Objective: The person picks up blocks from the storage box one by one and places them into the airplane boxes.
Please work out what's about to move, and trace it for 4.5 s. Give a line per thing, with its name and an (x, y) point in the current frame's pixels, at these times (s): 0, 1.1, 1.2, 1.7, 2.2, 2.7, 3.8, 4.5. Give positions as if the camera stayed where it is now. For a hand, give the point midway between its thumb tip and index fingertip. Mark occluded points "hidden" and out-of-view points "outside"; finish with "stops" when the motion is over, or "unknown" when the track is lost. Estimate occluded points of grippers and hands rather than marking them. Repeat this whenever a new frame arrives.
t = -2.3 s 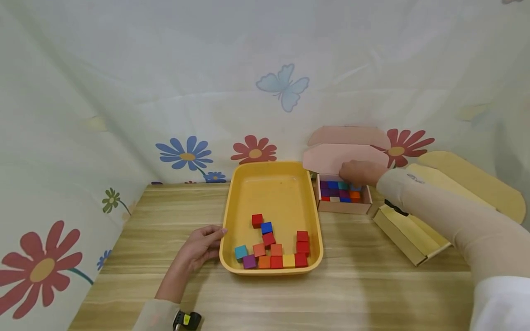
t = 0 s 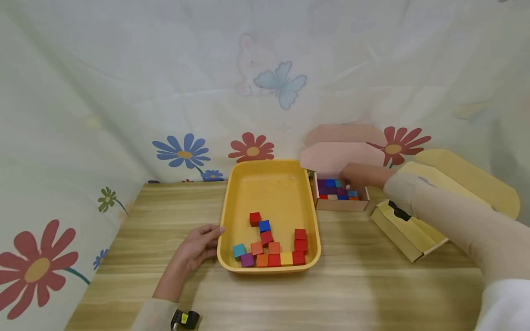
teal block: (238, 250) (238, 250) (238, 250) (238, 250) (238, 250) (242, 238) (290, 181) (339, 170)
right hand: (338, 187) (244, 243) (242, 243) (231, 248) (232, 254) (236, 241) (280, 185) (330, 172)

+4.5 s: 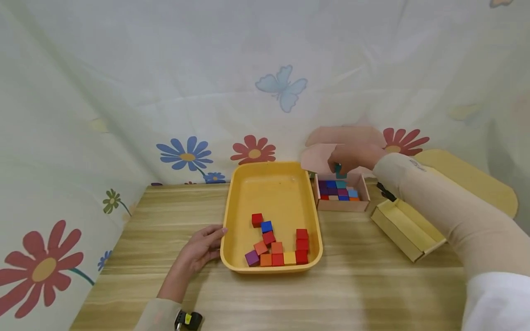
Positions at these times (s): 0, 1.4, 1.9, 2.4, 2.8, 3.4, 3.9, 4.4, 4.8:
teal block: (340, 171) hidden hidden hidden hidden (351, 185) stops
right hand: (331, 173) (335, 183) (341, 186) (334, 190) (306, 190) (255, 212) (248, 218) (249, 224) (249, 224)

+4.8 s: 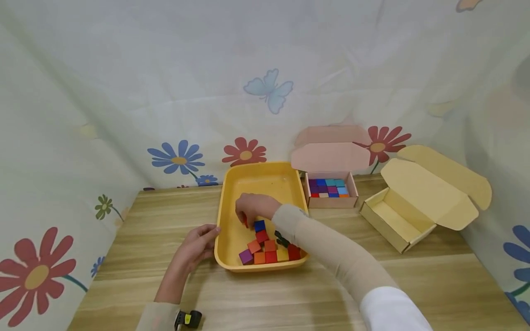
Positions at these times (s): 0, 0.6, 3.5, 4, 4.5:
red block: (246, 220) (274, 190) (369, 193) stops
yellow cardboard box: (400, 219) (400, 219) (385, 214) (380, 213) (378, 204)
right hand: (242, 224) (268, 193) (363, 196) (361, 192) unknown

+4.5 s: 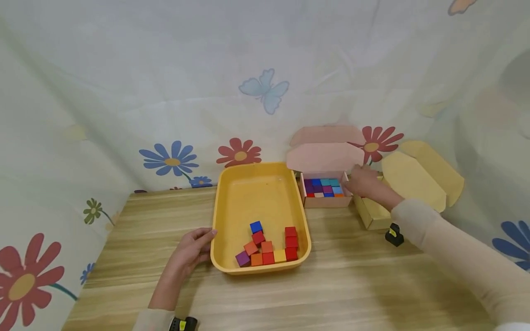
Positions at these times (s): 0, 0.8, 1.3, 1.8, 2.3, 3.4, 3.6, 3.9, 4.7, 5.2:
red block: (258, 238) (256, 238) (258, 232) (259, 226) (294, 194) (367, 193) stops

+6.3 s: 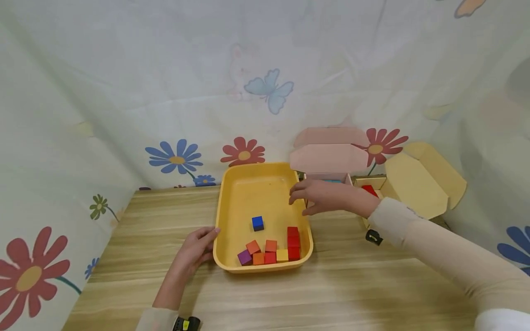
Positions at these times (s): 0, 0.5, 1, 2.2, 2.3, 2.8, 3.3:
orange block: (253, 247) (253, 247) (252, 247) (270, 218) (275, 214) (314, 197) (352, 186)
right hand: (291, 211) (257, 240) (243, 250) (264, 220) (268, 216) (307, 200) (343, 191)

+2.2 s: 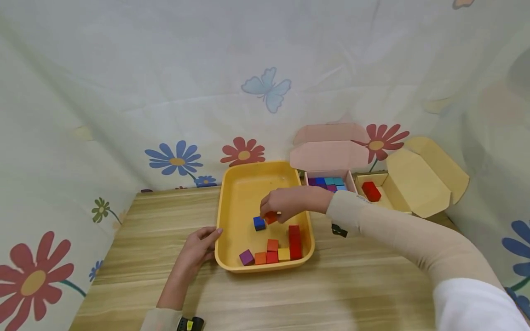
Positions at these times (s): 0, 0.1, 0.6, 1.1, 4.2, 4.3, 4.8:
orange block: (271, 217) (276, 213) (315, 195) (353, 184) hidden hidden hidden
right hand: (265, 219) (269, 215) (307, 198) (344, 188) unknown

